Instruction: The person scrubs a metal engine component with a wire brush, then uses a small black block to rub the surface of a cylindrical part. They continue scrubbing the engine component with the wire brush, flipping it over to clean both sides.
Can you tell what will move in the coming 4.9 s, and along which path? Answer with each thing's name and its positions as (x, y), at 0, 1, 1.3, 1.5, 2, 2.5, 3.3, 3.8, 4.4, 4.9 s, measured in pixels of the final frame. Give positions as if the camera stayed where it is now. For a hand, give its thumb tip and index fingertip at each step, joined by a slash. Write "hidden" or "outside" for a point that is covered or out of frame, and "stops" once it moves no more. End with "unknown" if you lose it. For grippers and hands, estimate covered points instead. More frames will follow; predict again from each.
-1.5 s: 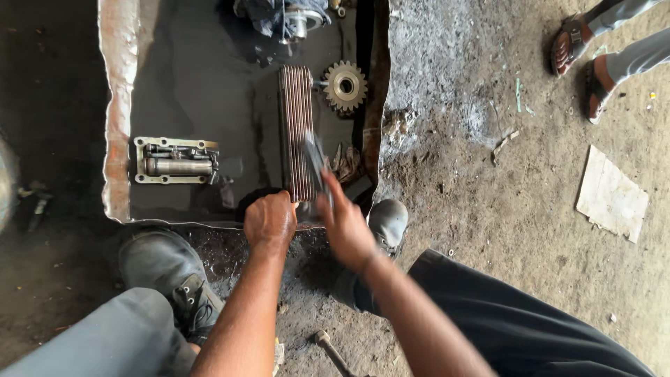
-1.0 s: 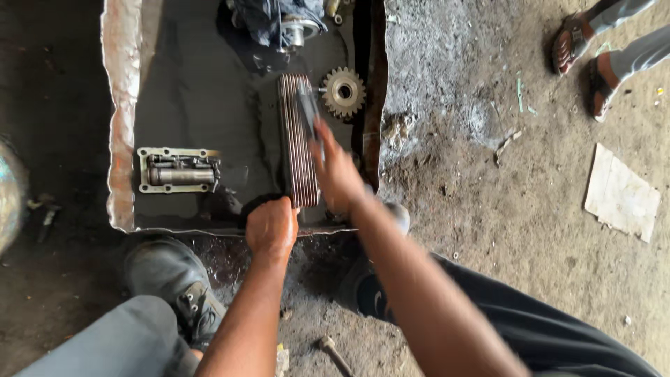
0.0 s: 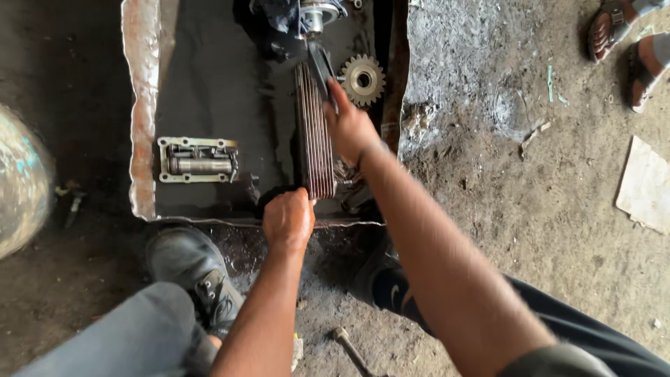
ribbed metal oil cooler core: (314, 132) (321, 125) (321, 133) (321, 124) (321, 131) (320, 132) (322, 127) (316, 124) (307, 110) (296, 128)
black wire brush: (323, 78) (334, 194) (330, 78) (335, 175) (332, 124) (331, 90) (339, 142) (340, 229) (373, 195) (400, 180)
left hand: (312, 199)/(301, 204) (306, 204)/(307, 202) (308, 211)/(307, 207) (305, 206)/(306, 203) (309, 206)/(307, 202) (307, 203)/(306, 200) (309, 197)/(305, 196) (275, 158)/(270, 162) (331, 135)/(284, 116) (306, 137)/(290, 141)
right hand: (325, 107)/(333, 80) (343, 233)/(350, 195) (331, 109)/(338, 74) (341, 214)/(350, 176) (335, 159)/(341, 121) (330, 128)/(341, 93) (341, 179)/(352, 144) (344, 266)/(352, 226) (381, 223)/(381, 200) (403, 206)/(402, 186)

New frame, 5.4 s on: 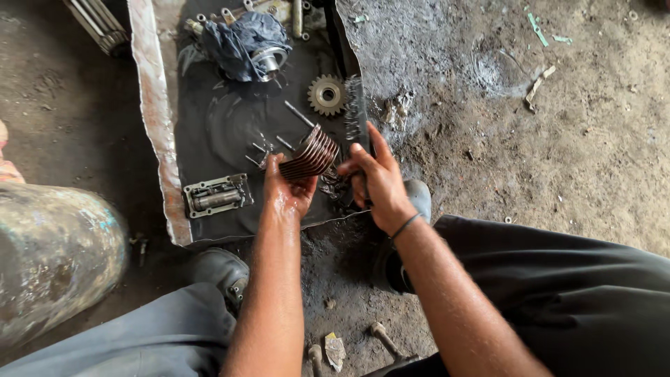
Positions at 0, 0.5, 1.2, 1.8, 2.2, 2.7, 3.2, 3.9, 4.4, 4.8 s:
ribbed metal oil cooler core: (310, 155) (278, 156) (271, 155) (267, 137) (266, 139) (264, 128) (273, 117) (271, 122) (277, 121) (270, 125)
black wire brush: (356, 117) (304, 119) (303, 112) (314, 128) (287, 145) (242, 81) (294, 186) (243, 82) (251, 77) (288, 147)
left hand: (275, 151)/(297, 159) (268, 158)/(282, 169) (230, 156)/(241, 118) (244, 133)/(221, 114) (234, 124)/(222, 110) (245, 132)/(224, 108) (244, 128)/(230, 101) (245, 124)/(231, 101) (255, 126)/(230, 97) (240, 115)/(227, 96)
right hand: (355, 148)/(364, 123) (300, 153)/(317, 124) (293, 147)/(308, 114) (314, 176)/(322, 137) (295, 192)/(295, 148) (258, 114)/(245, 76) (310, 215)/(304, 189) (257, 111)/(247, 76) (268, 112)/(256, 75) (306, 195)/(300, 157)

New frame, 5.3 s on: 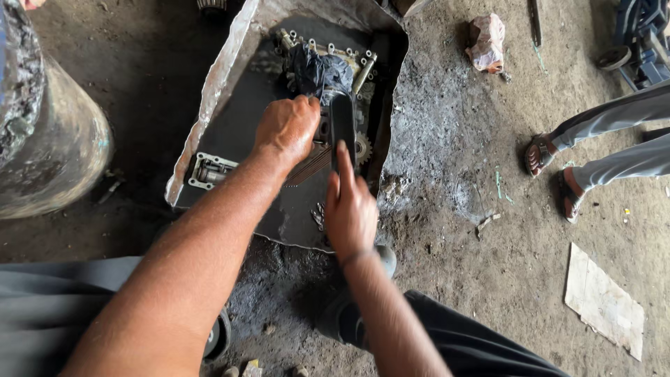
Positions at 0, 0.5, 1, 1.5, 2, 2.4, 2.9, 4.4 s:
ribbed metal oil cooler core: (316, 155) (325, 146) (315, 154) (320, 140) (327, 150) (322, 147) (319, 146) (300, 87)
black wire brush: (342, 132) (344, 174) (332, 101) (337, 204) (348, 124) (352, 164) (350, 130) (342, 107)
left hand: (303, 138)/(306, 112) (302, 126)/(305, 109) (311, 136)/(304, 107) (300, 122)/(300, 105) (305, 147)/(310, 121) (298, 129)/(299, 106) (302, 139)/(303, 114) (286, 101)/(274, 90)
right hand: (333, 175)/(347, 142) (329, 215)/(345, 185) (325, 146)/(335, 111) (331, 232)/(340, 202) (347, 158)/(354, 130) (341, 202)/(352, 173) (344, 178)/(353, 147) (325, 151)/(346, 122)

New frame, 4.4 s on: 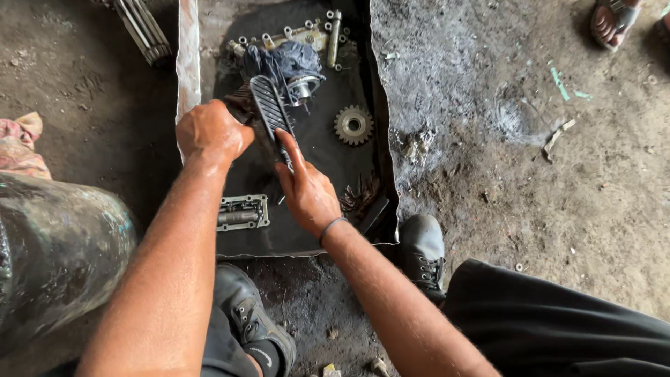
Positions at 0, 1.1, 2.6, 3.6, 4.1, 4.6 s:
ribbed metal oil cooler core: (243, 109) (265, 120) (271, 125) (270, 133) (277, 140) (294, 143)
black wire brush: (272, 117) (298, 158) (308, 166) (303, 160) (298, 155) (291, 149)
left hand: (236, 132)/(223, 126) (238, 129)/(218, 120) (242, 135)/(220, 131) (239, 143)/(217, 145) (247, 156)/(229, 160) (256, 155)/(240, 163)
right hand: (280, 170)/(284, 130) (296, 195)/(305, 160) (304, 195)/(313, 171) (295, 186)/(306, 162) (298, 189)/(308, 165) (292, 189)/(301, 163)

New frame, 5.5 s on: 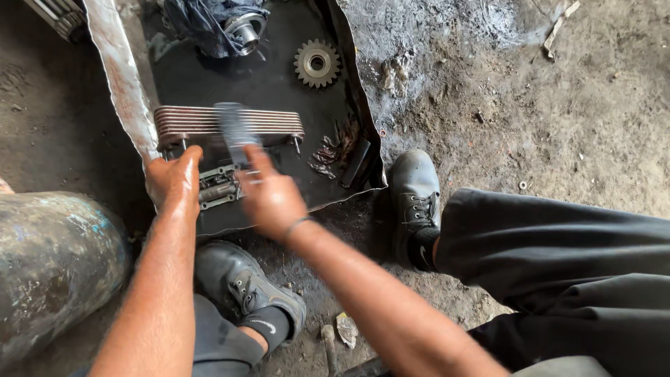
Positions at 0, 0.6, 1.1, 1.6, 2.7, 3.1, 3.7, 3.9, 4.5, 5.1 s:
ribbed metal oil cooler core: (225, 123) (238, 124) (240, 119) (224, 116) (232, 122) (227, 122) (240, 113) (247, 103) (228, 150) (248, 156)
black wire brush: (237, 136) (230, 138) (203, 138) (247, 131) (306, 137) (301, 125) (322, 103) (321, 100) (275, 120) (266, 147)
left hand: (198, 153)/(167, 150) (170, 132)/(173, 161) (158, 142)/(179, 161) (156, 131)/(177, 161) (156, 136)/(177, 160) (158, 151)/(181, 177) (158, 121)/(178, 151) (194, 82)/(209, 124) (164, 95)/(174, 129) (167, 87)/(198, 120)
right hand: (245, 179)/(250, 152) (245, 183)/(249, 153) (222, 197)/(226, 158) (254, 176)/(261, 143) (300, 157)/(309, 136) (291, 160)/(300, 132) (317, 128)/(324, 107) (319, 128)/(322, 106) (285, 147)/(276, 122) (280, 175)/(274, 148)

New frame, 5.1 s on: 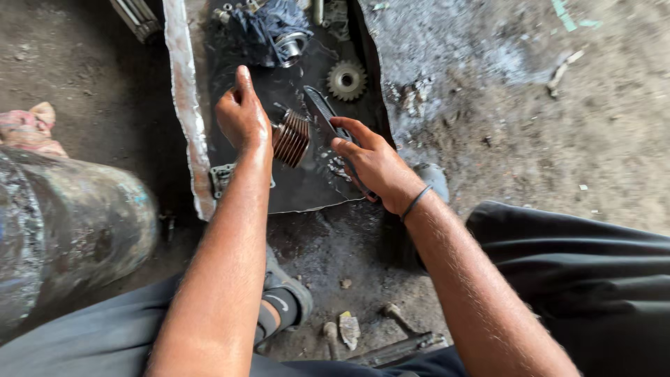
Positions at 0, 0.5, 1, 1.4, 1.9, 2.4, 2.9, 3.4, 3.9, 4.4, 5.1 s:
ribbed metal oil cooler core: (291, 138) (300, 112) (301, 107) (299, 105) (306, 104) (308, 98) (303, 97) (298, 92) (299, 100) stops
black wire brush: (325, 119) (328, 120) (325, 124) (316, 134) (310, 93) (301, 66) (295, 61) (306, 108) (292, 81) (288, 78) (287, 107)
left hand: (242, 67)/(255, 101) (241, 53)/(257, 75) (237, 53)/(264, 76) (240, 56)/(268, 79) (236, 57)/(262, 76) (234, 54)/(262, 73) (233, 55)/(260, 73) (230, 55)/(260, 72) (234, 57)/(260, 75) (235, 55)/(260, 72) (241, 56)/(265, 73)
right hand: (334, 142)/(328, 123) (331, 155)/(338, 124) (325, 166)/(333, 130) (318, 179)/(324, 139) (316, 135)/(317, 97) (307, 106)/(308, 65) (300, 100)/(296, 58) (316, 157)/(314, 116) (303, 125)/(298, 83) (302, 124)/(297, 84) (297, 155)/(291, 111)

